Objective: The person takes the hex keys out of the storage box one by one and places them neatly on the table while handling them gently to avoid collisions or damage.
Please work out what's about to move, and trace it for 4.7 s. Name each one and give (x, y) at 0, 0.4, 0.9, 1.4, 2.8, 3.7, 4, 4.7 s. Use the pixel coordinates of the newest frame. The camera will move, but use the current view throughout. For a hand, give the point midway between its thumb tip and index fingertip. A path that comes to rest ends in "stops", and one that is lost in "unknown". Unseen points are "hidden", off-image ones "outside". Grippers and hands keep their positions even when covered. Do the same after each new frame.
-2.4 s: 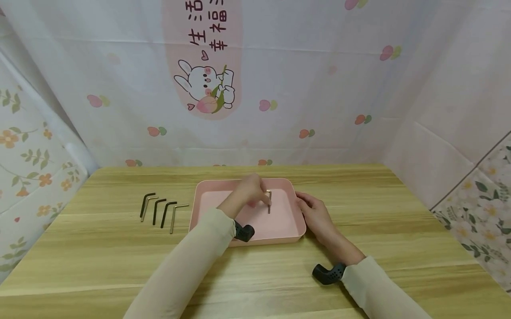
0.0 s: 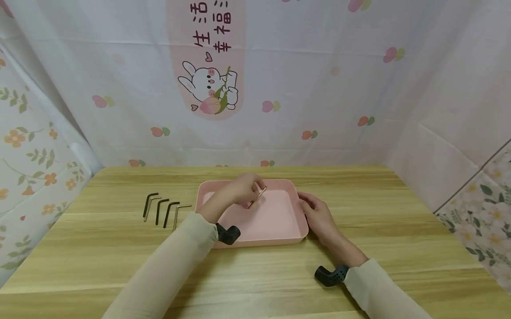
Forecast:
silver hex key: (258, 197) (245, 193) (226, 189) (193, 181) (141, 194) (144, 194) (145, 194) hidden
left hand: (265, 195) (250, 192) (233, 183) (200, 175) (144, 188) (140, 203) (140, 202) unknown

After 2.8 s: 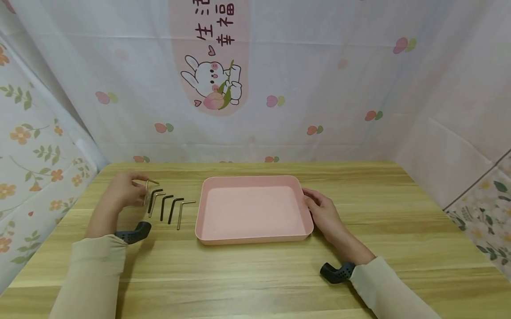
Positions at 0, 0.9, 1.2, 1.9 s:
left hand: (149, 185) (144, 200) (144, 199) unknown

